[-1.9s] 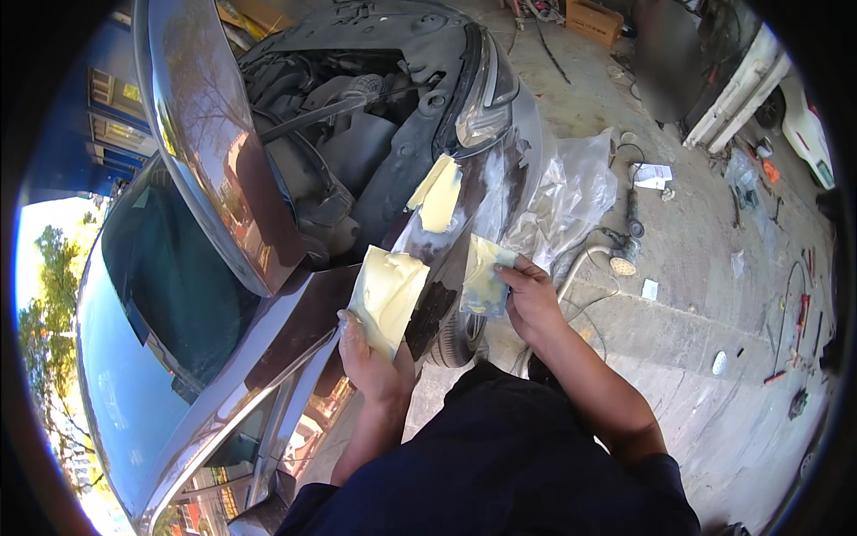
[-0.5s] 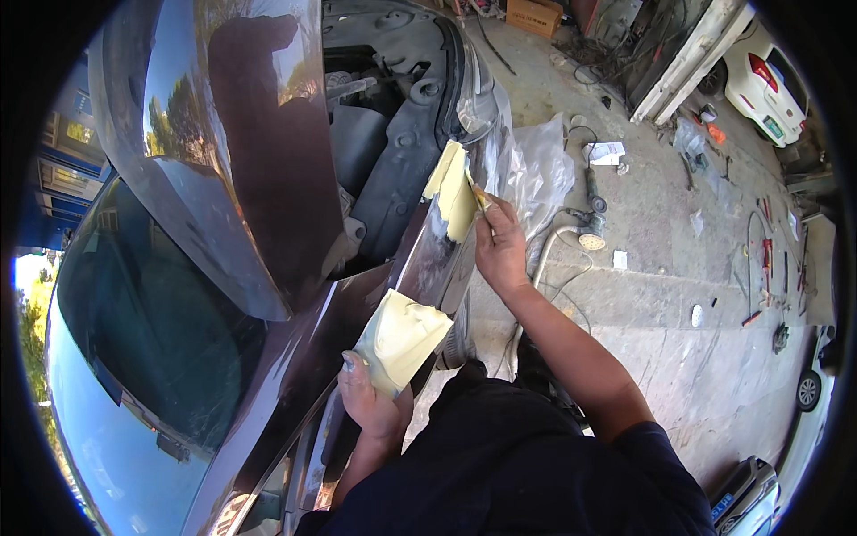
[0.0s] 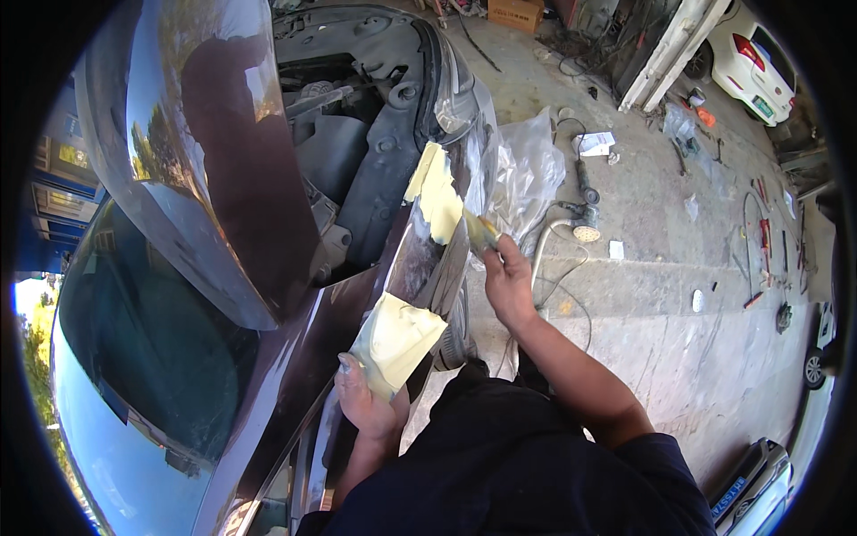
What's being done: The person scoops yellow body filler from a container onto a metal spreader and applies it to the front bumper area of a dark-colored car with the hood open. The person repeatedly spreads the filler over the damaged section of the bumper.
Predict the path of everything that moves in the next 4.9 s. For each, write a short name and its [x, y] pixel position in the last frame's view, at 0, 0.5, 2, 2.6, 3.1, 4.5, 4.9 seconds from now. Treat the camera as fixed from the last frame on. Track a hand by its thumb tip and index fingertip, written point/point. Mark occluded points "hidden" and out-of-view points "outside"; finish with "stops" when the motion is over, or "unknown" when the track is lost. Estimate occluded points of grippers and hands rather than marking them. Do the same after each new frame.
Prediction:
wide metal plate loaded with yellow filler: [398, 343] [396, 346] [404, 355] [404, 321] [402, 293] [397, 328] [404, 335]
small metal filler spreader: [479, 233] [466, 253] [435, 211] [486, 262] [447, 330] [443, 254] [462, 184]
left hand: [345, 354]/[363, 338] [339, 361]/[357, 352] [344, 374]/[377, 352] [349, 342]/[385, 311] [370, 322]/[377, 296] [349, 358]/[376, 333] [372, 364]/[366, 345]
right hand: [482, 251]/[475, 231] [478, 250]/[468, 240] [451, 227]/[437, 193] [492, 289]/[477, 261] [474, 354]/[441, 350] [462, 273]/[441, 242] [469, 213]/[459, 186]

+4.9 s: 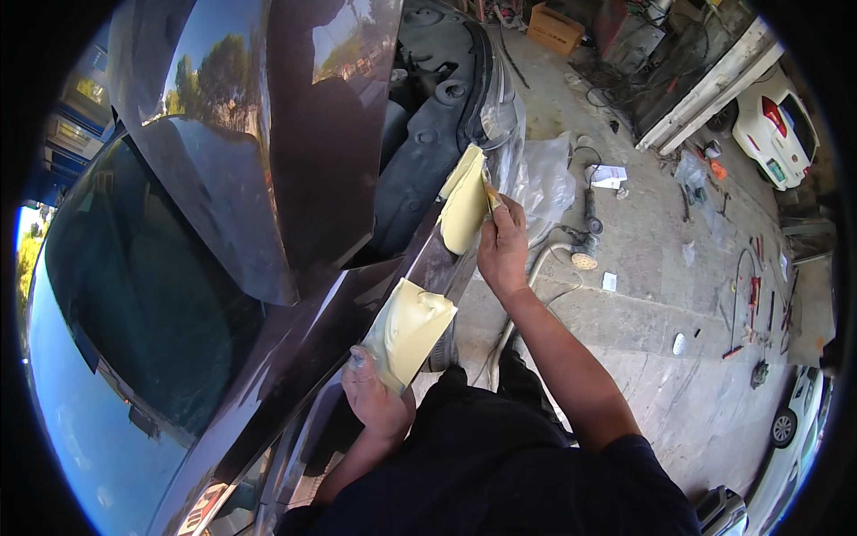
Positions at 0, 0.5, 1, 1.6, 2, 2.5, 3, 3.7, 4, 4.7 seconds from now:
wide metal plate loaded with yellow filler: [410, 331] [413, 328] [405, 337] [409, 336] [406, 339] [399, 343] [400, 343] [397, 349] [401, 344] [455, 328]
small metal filler spreader: [490, 192] [460, 263] [486, 175] [447, 261] [493, 158] [475, 175] [453, 223] [481, 187] [452, 242] [521, 326]
left hand: [374, 355]/[368, 335] [382, 350]/[369, 323] [348, 363]/[373, 351] [351, 359]/[384, 340] [352, 370]/[377, 357] [344, 370]/[372, 359] [340, 366]/[376, 345] [347, 374]/[367, 359] [373, 369]/[372, 350] [403, 326]/[441, 309]
right hand: [492, 221]/[487, 193] [480, 286]/[466, 251] [490, 202]/[484, 169] [462, 292]/[443, 256] [510, 182]/[492, 156] [494, 199]/[472, 172] [476, 250]/[448, 221] [489, 212]/[484, 189] [468, 272]/[452, 240] [533, 347]/[520, 322]

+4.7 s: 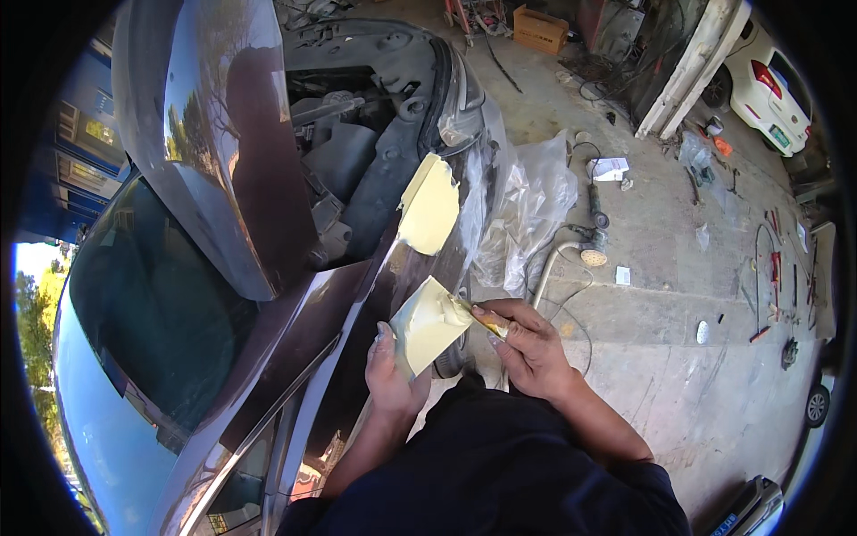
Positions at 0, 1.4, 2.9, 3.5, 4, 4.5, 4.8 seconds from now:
wide metal plate loaded with yellow filler: [428, 324] [389, 308] [411, 313] [416, 308] [421, 304] [424, 314] [428, 307]
small metal filler spreader: [482, 316] [486, 181] [471, 189] [478, 179] [487, 178] [468, 186] [490, 219]
left hand: [379, 324]/[415, 308] [331, 311]/[354, 308] [356, 321]/[369, 314] [368, 311]/[382, 307] [396, 314]/[382, 303] [414, 333]/[365, 303] [404, 317]/[390, 309]
right hand: [499, 336]/[479, 311] [489, 188]/[488, 183] [472, 211]/[471, 187] [480, 197]/[479, 178] [495, 196]/[491, 176] [475, 206]/[470, 185] [495, 226]/[490, 216]

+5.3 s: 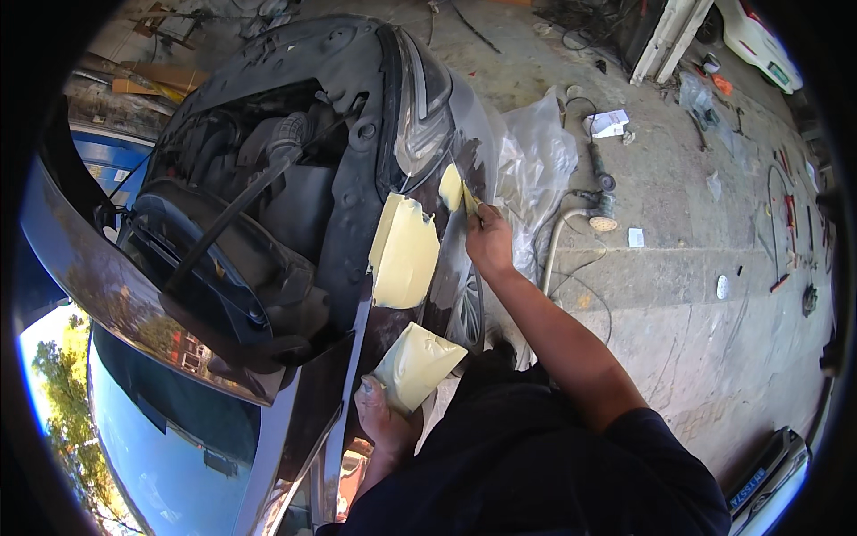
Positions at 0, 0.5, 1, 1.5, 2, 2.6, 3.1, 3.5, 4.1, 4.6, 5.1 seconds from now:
wide metal plate loaded with yellow filler: [416, 366] [424, 361] [428, 365] [429, 367] [429, 366] [432, 369] [434, 350] [451, 312] [389, 309] [339, 357] [362, 366]
small metal filler spreader: [470, 204] [453, 246] [468, 218] [477, 238] [460, 234] [461, 225] [504, 224] [518, 293] [497, 295] [474, 240] [468, 246]
left hand: [357, 376]/[386, 367] [388, 376]/[392, 369] [387, 381]/[396, 374] [370, 382]/[390, 377] [379, 381]/[401, 372] [376, 381]/[403, 372] [391, 371]/[405, 355] [407, 340]/[431, 314] [397, 348]/[347, 336] [344, 380]/[299, 381] [356, 391]/[317, 386]
right hand: [474, 218]/[471, 207] [454, 268]/[451, 244] [476, 231]/[472, 229] [480, 245]/[474, 242] [457, 248]/[455, 237] [464, 208]/[459, 208] [521, 212]/[513, 207] [535, 318]/[516, 295] [512, 310]/[496, 296] [479, 251]/[475, 245] [467, 267]/[466, 242]

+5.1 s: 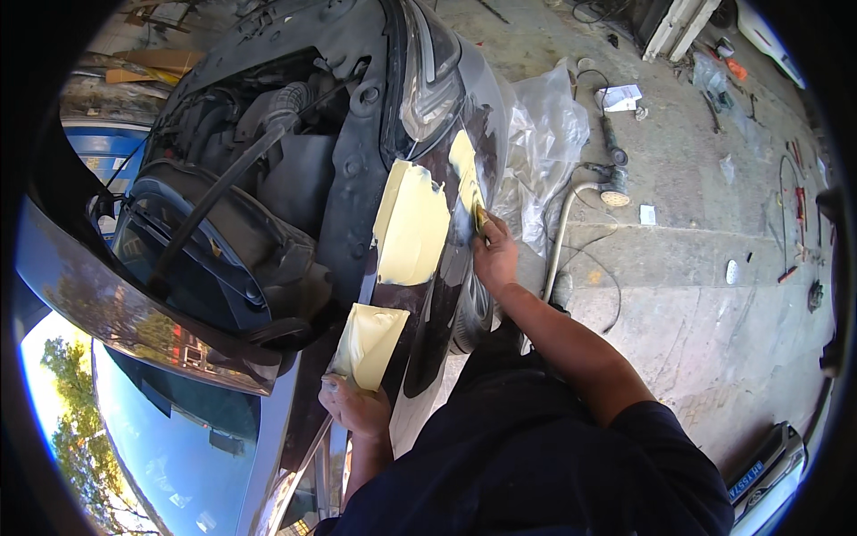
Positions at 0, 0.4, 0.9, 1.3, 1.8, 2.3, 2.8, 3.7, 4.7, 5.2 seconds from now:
wide metal plate loaded with yellow filler: [367, 346] [383, 340] [447, 302] [423, 296] [375, 331] [383, 338] [381, 334] [383, 334] [385, 347] [389, 357]
small metal filler spreader: [479, 217] [468, 259] [529, 269] [486, 322] [486, 198] [479, 194] [462, 244] [468, 201] [487, 214] [489, 223]
left hand: [361, 372]/[320, 368] [376, 364]/[335, 361] [432, 336]/[413, 313] [409, 330]/[381, 315] [378, 360]/[333, 360] [376, 366]/[342, 359] [376, 364]/[337, 355] [379, 362]/[336, 354] [379, 371]/[336, 366] [384, 380]/[342, 373]
right hand: [478, 240]/[477, 213] [468, 282]/[464, 255] [546, 291]/[528, 268] [516, 330]/[487, 323] [493, 207]/[487, 200] [479, 211]/[476, 195] [461, 263]/[461, 238] [470, 213]/[467, 192] [495, 227]/[492, 222] [486, 237]/[484, 224]

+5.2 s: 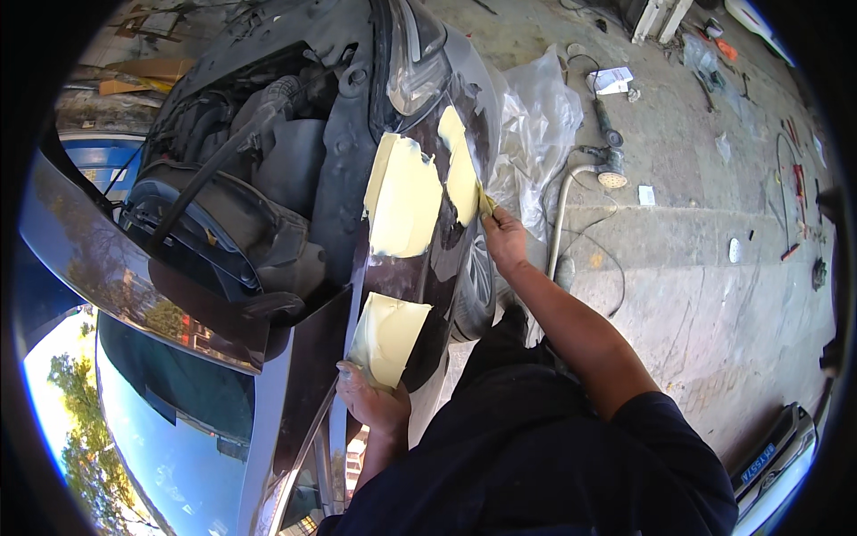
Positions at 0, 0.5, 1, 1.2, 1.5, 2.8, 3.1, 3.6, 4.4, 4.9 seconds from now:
wide metal plate loaded with yellow filler: [387, 338] [404, 329] [474, 316] [476, 316] [493, 308] [348, 354] [345, 351] [345, 350] [356, 350] [369, 347]
small metal filler spreader: [485, 204] [476, 257] [533, 283] [538, 315] [537, 292] [475, 228] [467, 258] [484, 206] [482, 238] [474, 210]
left hand: [383, 364]/[338, 355] [398, 358]/[359, 344] [420, 330]/[449, 305] [421, 333]/[453, 307] [451, 327]/[478, 302] [344, 370]/[308, 378] [344, 372]/[306, 378] [341, 367]/[307, 373] [350, 365]/[316, 375] [348, 381]/[339, 353]
right hand: [482, 218]/[480, 205] [482, 272]/[476, 258] [548, 305]/[530, 278] [559, 318]/[542, 300] [558, 319]/[533, 306] [470, 244]/[470, 222] [464, 274]/[462, 255] [490, 216]/[485, 208] [483, 240]/[479, 234] [477, 192]/[473, 192]

